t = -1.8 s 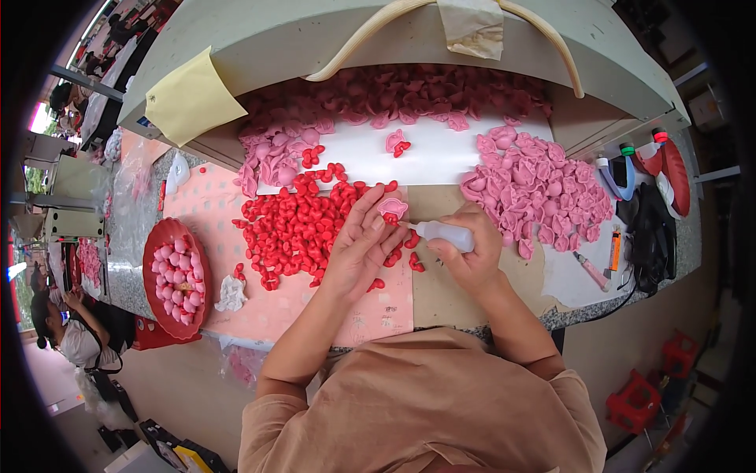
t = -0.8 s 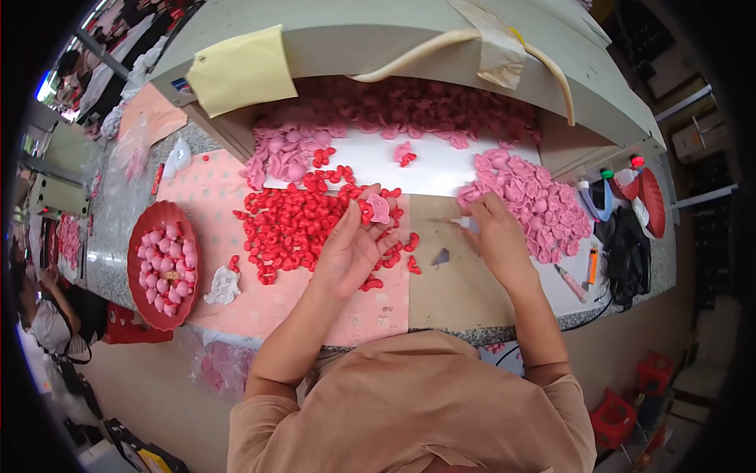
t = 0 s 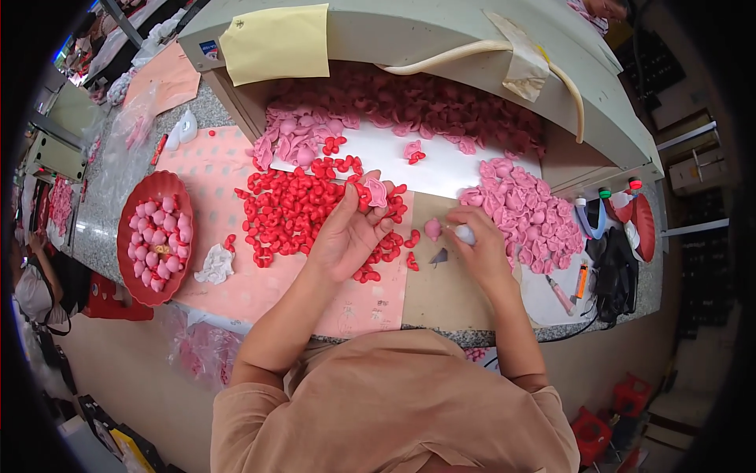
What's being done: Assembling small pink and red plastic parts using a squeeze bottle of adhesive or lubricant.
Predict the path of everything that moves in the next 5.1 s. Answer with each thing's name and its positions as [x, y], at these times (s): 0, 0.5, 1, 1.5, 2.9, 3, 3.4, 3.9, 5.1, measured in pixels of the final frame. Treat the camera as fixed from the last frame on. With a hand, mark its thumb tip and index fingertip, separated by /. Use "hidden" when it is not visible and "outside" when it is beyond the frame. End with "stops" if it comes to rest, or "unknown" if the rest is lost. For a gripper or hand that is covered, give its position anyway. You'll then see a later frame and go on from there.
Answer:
translucent squeeze glue bottle: [464, 234] [471, 224] [443, 235] [453, 230] [446, 232] [447, 233] [442, 246] stops
pink shell with red feet: [372, 194] [393, 204] [405, 216] [408, 222] [416, 229] [417, 230] [408, 236] [407, 231] [402, 229]
pink domed shell half: [432, 228] [446, 207] [415, 218] [416, 220] [424, 228] [425, 229] [416, 235] [413, 232] [400, 232]
left hand: [343, 187]/[375, 175] [376, 201]/[394, 188] [389, 210]/[405, 199] [394, 216]/[408, 207] [410, 245]/[411, 218] [411, 247]/[413, 218] [418, 249]/[414, 227] [401, 237]/[401, 224] [380, 230]/[389, 213]
right hand: [450, 234]/[452, 217] [443, 225]/[447, 202] [415, 233]/[417, 206] [424, 232]/[423, 204] [427, 236]/[414, 218] [426, 239]/[416, 218] [417, 251]/[418, 222] [405, 249]/[413, 218] [414, 241]/[414, 225]

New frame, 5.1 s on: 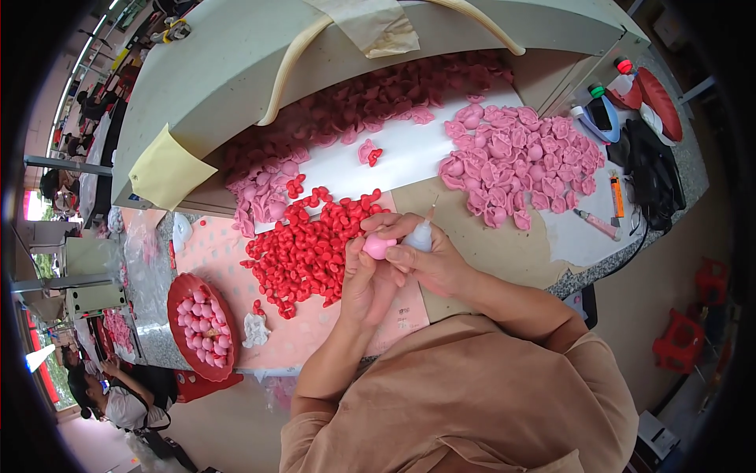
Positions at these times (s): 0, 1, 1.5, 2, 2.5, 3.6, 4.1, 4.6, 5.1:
pink shell with red feet: [376, 245] [378, 244] [378, 243] [381, 240] [385, 243] [384, 235] [388, 235] [384, 232] [381, 233]
pink domed shell half: [377, 247] [379, 246] [379, 245] [383, 242] [387, 243] [391, 234] [394, 233] [383, 227] [378, 231]
left hand: [359, 254]/[359, 234] [363, 253]/[362, 232] [364, 253]/[364, 233] [363, 252]/[365, 232] [376, 255]/[372, 243] [383, 249]/[352, 220] [389, 250]/[356, 224] [387, 247]/[356, 220] [389, 246]/[367, 228]
right hand: [391, 252]/[383, 238] [397, 246]/[388, 234] [396, 248]/[389, 233] [389, 249]/[382, 231] [390, 256]/[382, 230] [394, 243]/[383, 222] [397, 243]/[383, 224] [398, 233]/[381, 216] [396, 234]/[382, 221]

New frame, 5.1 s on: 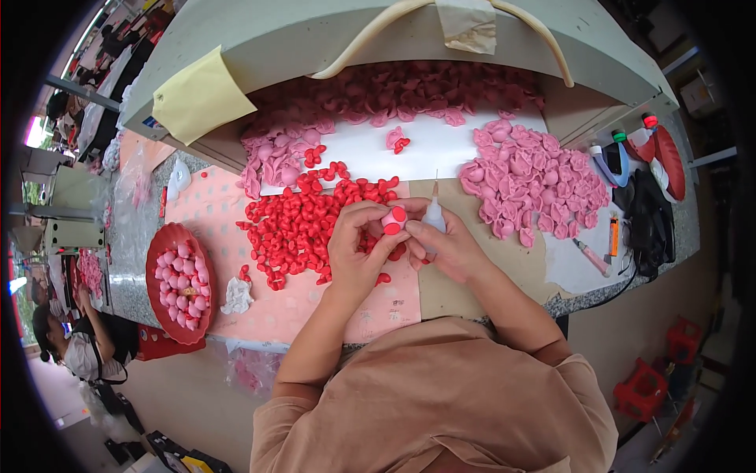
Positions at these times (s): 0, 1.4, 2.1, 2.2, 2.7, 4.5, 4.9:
pink shell with red feet: [395, 220] [401, 235] stops
pink domed shell half: [392, 218] [404, 229] stops
left hand: [400, 234]/[383, 212] [393, 238]/[394, 225] stops
right hand: [410, 224]/[397, 209] [412, 238]/[402, 228] stops

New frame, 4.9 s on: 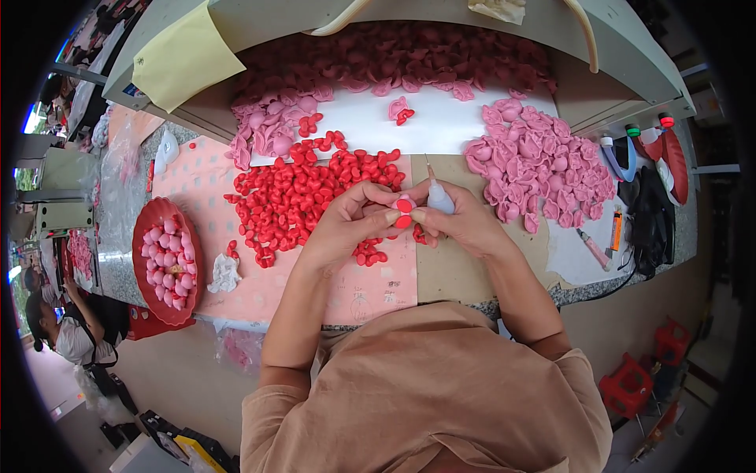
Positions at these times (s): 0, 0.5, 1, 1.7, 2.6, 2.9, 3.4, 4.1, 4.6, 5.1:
translucent squeeze glue bottle: [439, 199] [439, 198] [440, 199] [438, 198] [442, 192] [448, 188] [452, 186] [460, 189] [460, 181] [467, 184]
pink shell with red feet: [404, 210] [404, 210] [403, 211] [403, 210] [401, 197] [394, 191] [390, 193] [197, 263] [177, 276] [188, 285]
pink domed shell half: [405, 205] [405, 204] [404, 205] [405, 204] [405, 191] [402, 190] [397, 189] [193, 263] [175, 278] [187, 285]
left hand: [392, 213]/[393, 203] [392, 213]/[393, 203] [392, 212]/[393, 202] [392, 214]/[393, 202] [411, 217]/[399, 181] [402, 209]/[395, 177] [396, 206]/[391, 176] [209, 249]/[189, 239] [184, 260]/[161, 254] [196, 275]/[188, 270]
right hand: [415, 213]/[402, 200] [414, 214]/[405, 201] [414, 213]/[405, 202] [414, 213]/[406, 202] [416, 200]/[407, 184] [424, 190]/[410, 175] [428, 183]/[410, 171] [452, 169]/[430, 154] [445, 167]/[427, 152] [451, 173]/[434, 152]

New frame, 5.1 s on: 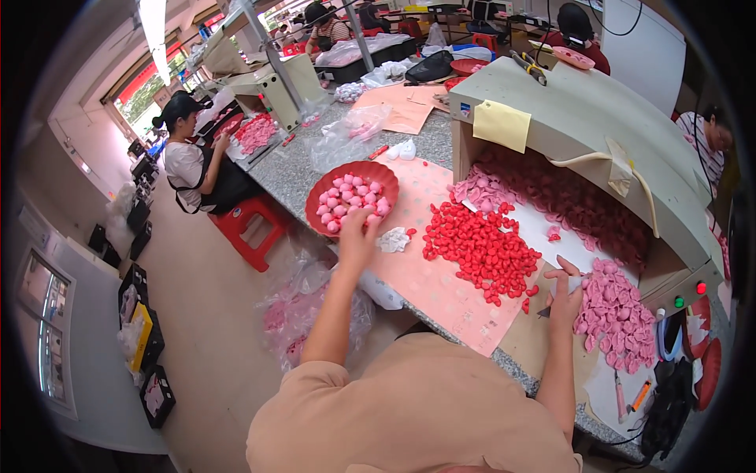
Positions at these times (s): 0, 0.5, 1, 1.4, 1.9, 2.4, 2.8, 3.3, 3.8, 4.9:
translucent squeeze glue bottle: [568, 285] [565, 276] [583, 321] [599, 337] [595, 341] [594, 319] [541, 309] [557, 290] [554, 283] [578, 280]
pink shell with red feet: [372, 219] [349, 277] hidden hidden hidden hidden hidden hidden hidden hidden
pink domed shell half: [372, 218] [349, 274] hidden hidden hidden hidden hidden hidden hidden hidden
pink shell with red feet: [554, 234] [554, 234] [554, 234] [554, 234] [554, 234] [554, 234] [544, 233] [538, 267] [536, 258] [529, 268]
left hand: [379, 221]/[374, 215] outside [543, 400]/[556, 386] [501, 314]/[513, 292] [513, 299]/[522, 288] [532, 280]/[540, 253] [548, 242]/[549, 223] [538, 276]/[547, 257] [532, 265]/[541, 244] [521, 254]/[535, 262]
right hand: [565, 270]/[560, 260] [551, 268]/[554, 256] [570, 312]/[576, 294] [595, 332]/[590, 310] [592, 332]/[590, 317] [585, 309]/[585, 298] [529, 307]/[532, 295] [547, 281]/[552, 270] [564, 273]/[549, 265] [576, 279]/[580, 280]

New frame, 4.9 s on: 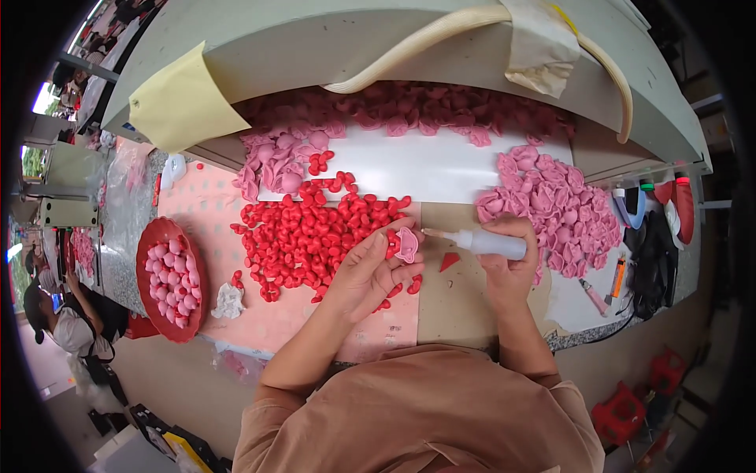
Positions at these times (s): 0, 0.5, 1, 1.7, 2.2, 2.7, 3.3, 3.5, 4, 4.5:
translucent squeeze glue bottle: [489, 244] [481, 246] [473, 248] [469, 249] hidden hidden [471, 253] [471, 255] stops
left hand: [377, 235]/[407, 219] [383, 234]/[410, 224] [386, 235]/[413, 224] [388, 236]/[414, 226] [389, 237]/[412, 225] [389, 238]/[412, 225] [388, 238]/[409, 221] [388, 237]/[406, 218] [390, 241]/[401, 213] [388, 241]/[395, 206]
right hand: [487, 255]/[492, 231] [473, 251]/[485, 234] [461, 253]/[477, 238] [456, 256]/[472, 239] unknown

